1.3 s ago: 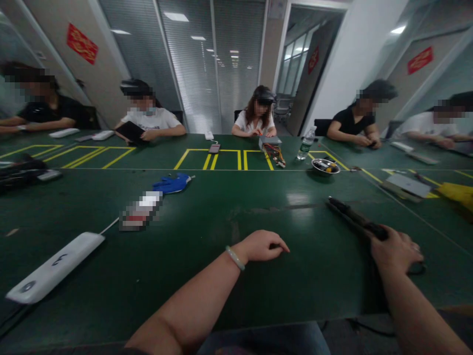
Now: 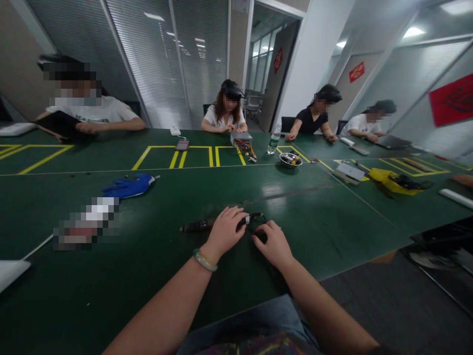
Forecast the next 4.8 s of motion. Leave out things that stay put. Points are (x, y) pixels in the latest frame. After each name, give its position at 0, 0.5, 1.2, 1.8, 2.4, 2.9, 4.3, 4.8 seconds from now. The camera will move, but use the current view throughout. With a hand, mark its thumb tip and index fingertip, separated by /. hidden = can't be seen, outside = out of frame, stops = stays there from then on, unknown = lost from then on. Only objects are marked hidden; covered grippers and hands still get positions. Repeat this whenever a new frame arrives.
left hand: (244, 225)/(250, 215) (252, 228)/(256, 217) (254, 227)/(261, 220) (255, 227)/(260, 219) (253, 227)/(259, 219) (259, 249)/(261, 251) (255, 244)/(260, 247) (255, 243)/(261, 246)
right hand: (257, 236)/(258, 233) (262, 231)/(262, 233) (268, 223)/(265, 222) (264, 223)/(260, 221) (261, 220)/(257, 216) (259, 212)/(259, 210) unknown

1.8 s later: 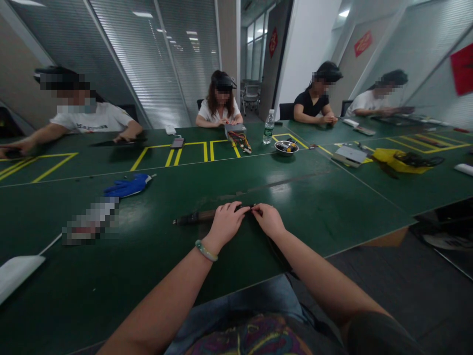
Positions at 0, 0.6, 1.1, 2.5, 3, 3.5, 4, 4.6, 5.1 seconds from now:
black and brown corded electric screwdriver: (213, 215) (212, 214) (215, 211) hidden hidden (337, 195) (334, 193) (328, 191) (260, 207)
left hand: (244, 216)/(250, 208) (242, 216)/(249, 208) (247, 236)/(250, 238) (243, 231)/(249, 234) (244, 231)/(250, 234) (243, 230)/(250, 233) (244, 230)/(251, 233) (243, 229)/(251, 233) (242, 233)/(248, 235)
right hand: (255, 211)/(251, 210) (253, 209)/(249, 205) (251, 202)/(251, 200) unknown

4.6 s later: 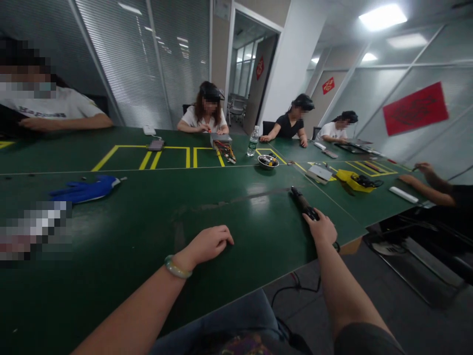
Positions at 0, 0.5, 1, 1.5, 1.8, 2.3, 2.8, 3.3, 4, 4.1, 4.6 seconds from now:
black and brown corded electric screwdriver: (303, 204) (244, 217) (192, 228) (195, 227) (195, 227) (195, 224) (181, 232) stops
left hand: (226, 241)/(233, 245) (224, 245)/(230, 248) (220, 231)/(228, 223) (227, 230)/(234, 215) (226, 227)/(234, 216) (228, 226)/(233, 216) (221, 233)/(224, 224) (222, 229)/(223, 225) stops
right hand: (306, 213)/(316, 210) (256, 231)/(259, 217) (220, 232)/(214, 216) (259, 233)/(257, 229) (248, 237)/(246, 236) (240, 221)/(241, 222) (236, 229)/(236, 229) (231, 230)/(231, 230) stops

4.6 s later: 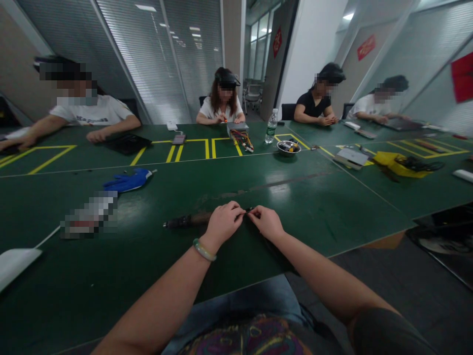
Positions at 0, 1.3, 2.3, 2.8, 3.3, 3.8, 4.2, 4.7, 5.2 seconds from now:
black and brown corded electric screwdriver: (206, 218) (206, 219) (227, 211) (323, 196) (326, 199) (321, 198) (321, 194) (274, 198) (212, 214)
left hand: (242, 215)/(245, 213) (241, 215)/(243, 213) (249, 238)/(256, 238) (251, 241)/(257, 238) (251, 241)/(258, 237) (252, 241)/(258, 237) (250, 240)/(257, 236) (252, 250)/(261, 250) (256, 260)/(264, 260)
right hand: (250, 214)/(252, 215) (248, 213)/(249, 212) (261, 201)/(259, 199) (351, 209)/(345, 214) (349, 225)/(346, 232) (338, 206)/(356, 202) (322, 206)/(336, 202) (282, 211)/(288, 199) (228, 224)/(222, 209)

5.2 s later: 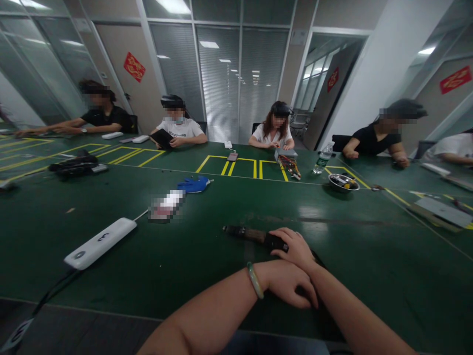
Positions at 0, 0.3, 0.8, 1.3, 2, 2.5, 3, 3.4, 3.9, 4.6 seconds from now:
left hand: (310, 308)/(318, 313) (308, 298)/(317, 302) (294, 253)/(301, 240) (294, 251)/(301, 247) stops
right hand: (274, 252)/(270, 234) (290, 248)/(285, 231) (352, 295)/(361, 302) (313, 286)/(320, 274) (309, 262)/(309, 256) (307, 253)/(306, 253) (305, 251)/(305, 252) (304, 248)/(305, 249) (305, 251)/(305, 251) (302, 250)/(303, 252)

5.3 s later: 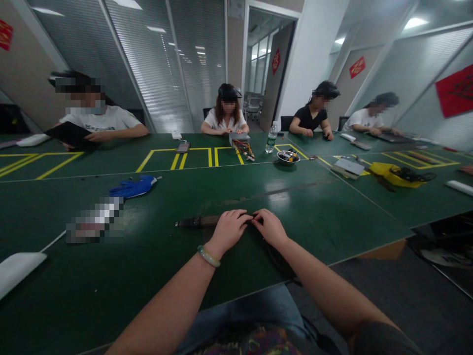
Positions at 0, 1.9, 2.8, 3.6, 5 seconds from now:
black and brown corded electric screwdriver: (215, 221) (329, 196) (329, 192) (215, 222) (212, 228)
left hand: (246, 225)/(252, 218) (250, 234)/(257, 235) (250, 233)/(258, 233) (258, 253)/(270, 256) (249, 229)/(247, 215)
right hand: (254, 220)/(255, 222) (338, 209)/(350, 199) (335, 200)/(343, 202) (232, 223)/(226, 211) (283, 241)/(283, 241)

